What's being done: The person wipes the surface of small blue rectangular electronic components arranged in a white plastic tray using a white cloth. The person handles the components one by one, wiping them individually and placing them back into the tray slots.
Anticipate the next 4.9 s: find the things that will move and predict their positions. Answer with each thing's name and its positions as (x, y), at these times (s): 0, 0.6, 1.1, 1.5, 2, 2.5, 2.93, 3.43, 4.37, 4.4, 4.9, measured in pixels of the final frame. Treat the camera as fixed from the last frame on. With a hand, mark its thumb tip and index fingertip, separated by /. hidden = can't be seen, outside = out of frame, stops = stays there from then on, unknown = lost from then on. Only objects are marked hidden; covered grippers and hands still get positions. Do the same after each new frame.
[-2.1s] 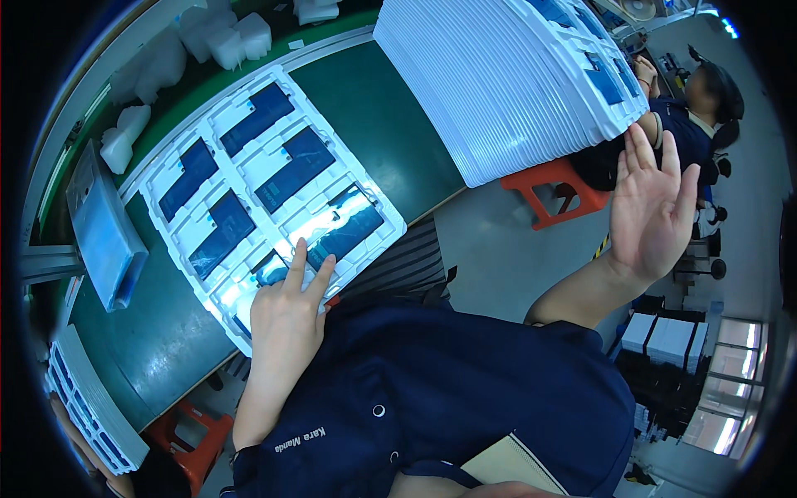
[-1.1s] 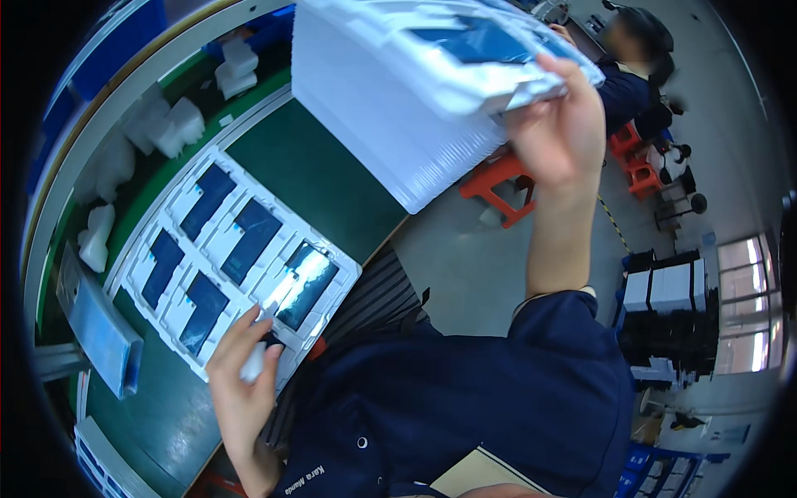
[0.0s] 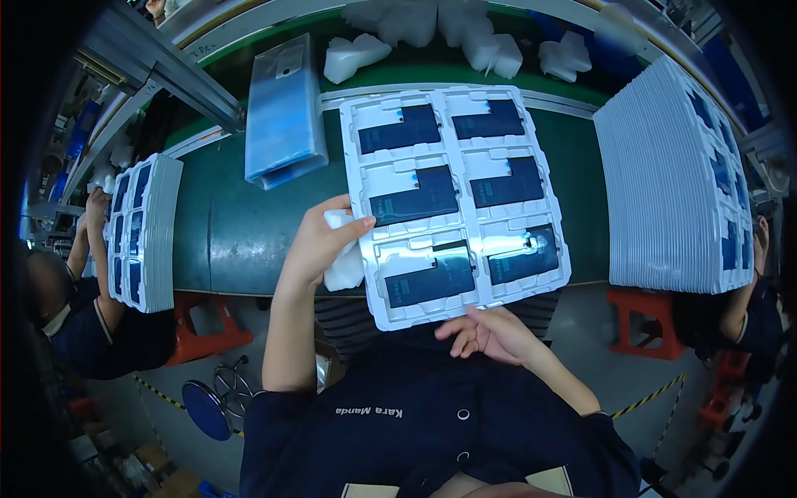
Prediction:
bundle of white foam sheets: (341, 255) (350, 245) (344, 256) (390, 287) (397, 299) (375, 332) (384, 315) (389, 280) (371, 260) (371, 258) (349, 221)
dark blue L-shaped battery 1: (430, 281) (415, 272) (428, 268) (428, 268) (428, 268) (430, 329) (437, 300) (442, 271) (429, 268) (429, 267) (421, 265)
dark blue L-shaped battery 6: (523, 260) (508, 262) (529, 245) stops
thin white foam sheet 1: hidden hidden hidden hidden (465, 228) (426, 264) (420, 268) (421, 251) hidden hidden hidden
left hand: (371, 221)/(371, 204) (371, 218)/(348, 185) (344, 234)/(337, 174) (378, 253)/(386, 241) (407, 299)/(398, 268) (390, 331)/(387, 316) (395, 319)/(388, 309) (410, 277)/(403, 264) (367, 223)/(366, 194) (364, 221)/(364, 195) (377, 198)/(368, 181)
right hand: (469, 313)/(444, 317) (502, 276)/(534, 233) (510, 261)/(532, 213) (431, 270)/(431, 261) (483, 239)/(479, 224) (462, 255)/(463, 243) (451, 267)/(445, 244) (465, 268)/(462, 239) (421, 260)/(418, 233) (422, 250)/(420, 228) (418, 218)/(420, 211)

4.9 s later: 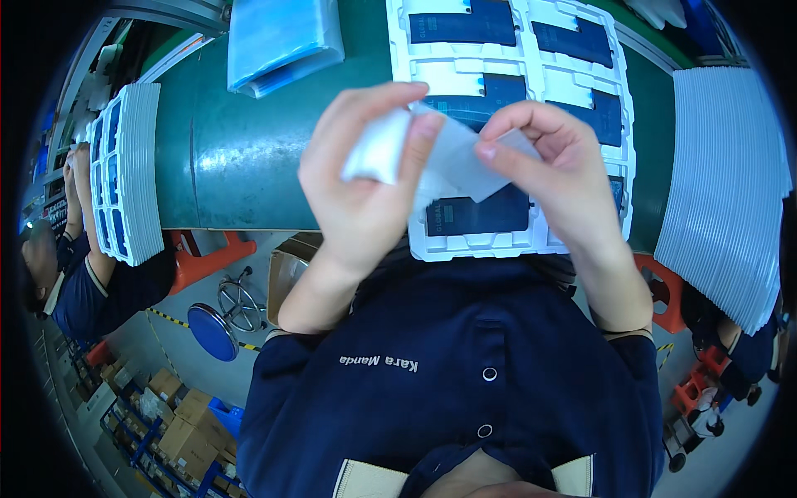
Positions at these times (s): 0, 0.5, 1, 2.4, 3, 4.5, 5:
bundle of white foam sheets: (380, 149) (433, 128) (404, 201) (396, 68) (427, 49) (418, 38) (381, 77)
dark blue L-shaped battery 2: (479, 106) (480, 114) (484, 212) (471, 121) stops
dark blue L-shaped battery 3: (464, 26) (464, 26) (464, 26) (464, 26) (464, 26) (468, 34) (463, 131)
thin white foam sheet 2: (463, 162) (507, 58) (463, 111) hidden hidden hidden hidden
thin white foam sheet 3: hidden hidden hidden hidden hidden outside (447, 34)
left hand: (426, 117)/(414, 91) (435, 134)/(426, 98) (418, 217)/(416, 189) outside outside (420, 44)/(407, 21) (400, 110)/(408, 87)
right hand: (483, 153)/(486, 142) (535, 58)/(530, 49) (490, 104)/(488, 90) (526, 92)/(521, 64) (538, 53)/(522, 39) (541, 3)/outside (475, 31)/(476, 15)

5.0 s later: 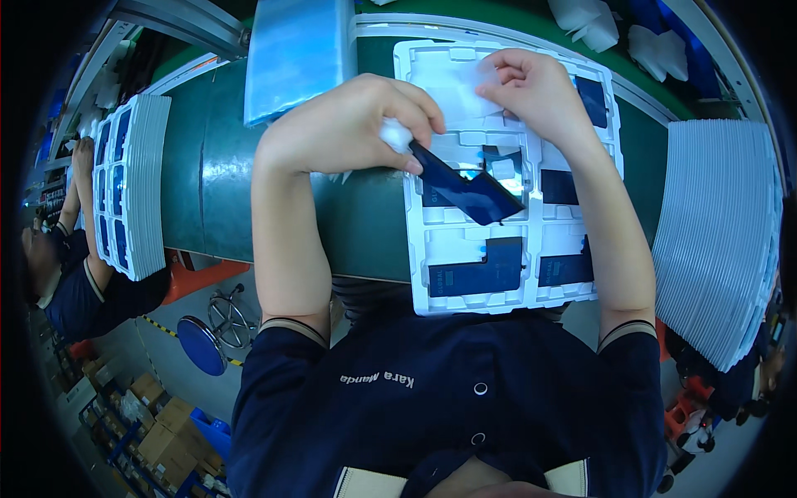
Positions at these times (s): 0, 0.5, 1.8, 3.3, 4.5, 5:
bundle of white foam sheets: (396, 134) (402, 131) (410, 75) (499, 139) (532, 94) (528, 136)
dark blue L-shaped battery 3: (467, 190) (471, 174) (470, 93) hidden hidden (476, 92)
dark blue L-shaped battery 4: (590, 102) (590, 102) (590, 102) (590, 102) (581, 117) (556, 205)
thin white foam sheet 4: hidden hidden hidden hidden (606, 62) (562, 102)
left hand: (411, 169)/(420, 147) (419, 158)/(418, 140) (433, 81)/(417, 64) (509, 85)/(503, 69) (535, 117)/(530, 94) (542, 167)/(538, 155)
right hand: (485, 87)/(487, 69) (484, 87)/(490, 66) (509, 153)/(506, 139) (555, 130)/(541, 132) (624, 79)/(612, 72) (593, 97)/(588, 87)

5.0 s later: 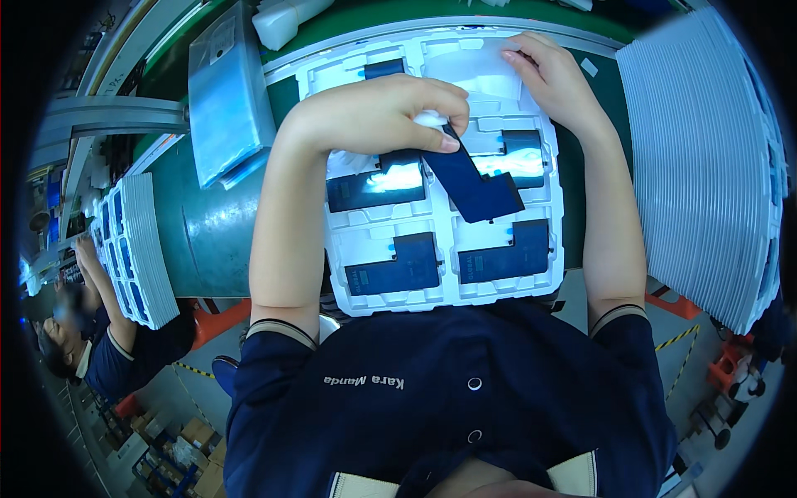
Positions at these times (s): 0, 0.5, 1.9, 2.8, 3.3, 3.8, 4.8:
bundle of white foam sheets: (427, 122) (387, 103) hidden (431, 199) (445, 174) (431, 247) (467, 287)
dark blue L-shaped battery 4: (473, 183) (450, 163) (483, 82) stops
dark blue L-shaped battery 5: (513, 166) (513, 166) (513, 166) (497, 212) (502, 168) (502, 182) (502, 182)
thin white foam sheet 5: hidden hidden (582, 36) (488, 155) hidden hidden hidden
left hand: (450, 148)/(447, 136) (420, 136)/(420, 125) (454, 196)/(451, 164) (460, 220)/(455, 201) (467, 188)/(458, 161) (453, 215)/(438, 156) (467, 287)/(463, 252)
right hand: (507, 55)/(504, 47) (504, 56)/(500, 47) (594, 51)/(584, 38) (529, 150)/(529, 115) (540, 130)/(537, 113) (543, 186)/(541, 148) (559, 236)/(565, 221)

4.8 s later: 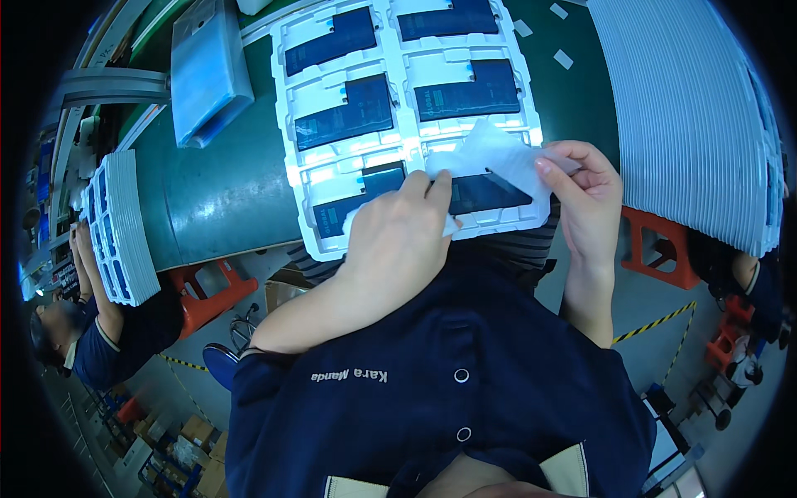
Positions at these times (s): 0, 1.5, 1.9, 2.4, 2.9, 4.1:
bundle of white foam sheets: (446, 224) (434, 205) (438, 226) (355, 223) (371, 208) (223, 167)
dark blue L-shaped battery 6: (486, 192) (502, 195) (483, 188) (496, 160) stops
thin white foam sheet 6: (504, 156) (473, 167) hidden hidden hidden hidden
left hand: (446, 225)/(439, 186) (454, 218)/(450, 196) (438, 234)/(443, 201) (431, 244)/(452, 200) (452, 220)/(465, 184) (175, 138)/(182, 129)
right hand: (541, 163)/(547, 147) (526, 195)/(534, 143) (520, 188)/(532, 140) (525, 190)/(540, 175) (541, 168)/(554, 144) (784, 241)/(776, 223)

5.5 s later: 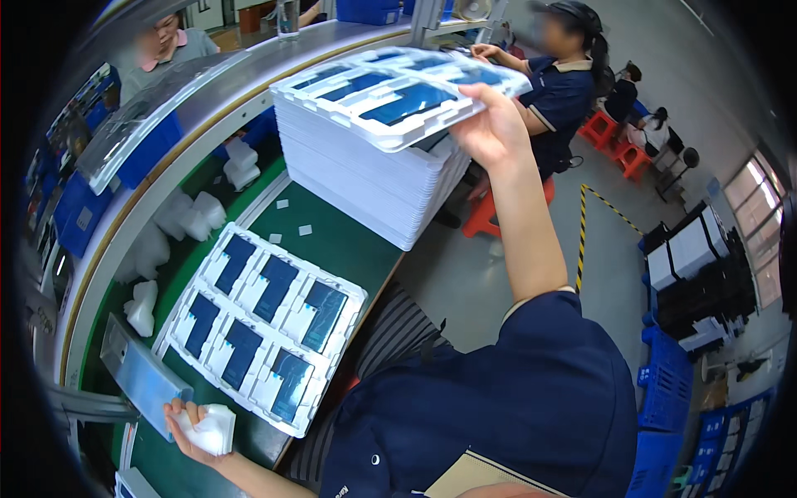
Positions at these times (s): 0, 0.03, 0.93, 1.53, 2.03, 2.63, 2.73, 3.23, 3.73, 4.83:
second white plastic tray of batteries: (396, 85) (400, 89) (249, 318) (266, 328) (262, 320) (253, 324) stops
bundle of white foam sheets: (209, 428) (214, 425) (241, 439) (241, 424) (240, 414) (279, 420) (286, 415) (277, 429) (298, 425) (299, 441)
dark blue L-shaped battery 7: hidden hidden (301, 394) (304, 400) (295, 388) (284, 380) (284, 380) (284, 380) (284, 380) (304, 403)
thin white foam sheet 7: hidden hidden hidden hidden hidden hidden hidden hidden (274, 358) (285, 388)
left hand: (171, 414)/(173, 405) (173, 413)/(174, 403) (222, 413)/(202, 403) (232, 396)/(213, 388) (223, 382)/(208, 379) (256, 413)/(238, 398) (268, 410)/(255, 401) (247, 420)/(253, 415) (299, 419)/(279, 408) (306, 432)/(294, 426)
right hand: (469, 83)/(451, 74) (468, 92)/(450, 80) (337, 362)/(308, 340) (348, 357)/(344, 366) (340, 326)/(364, 372) (328, 316)/(313, 290) (323, 355)/(301, 330) (291, 393)/(292, 392) (297, 338)/(287, 330) (290, 350)/(269, 339)

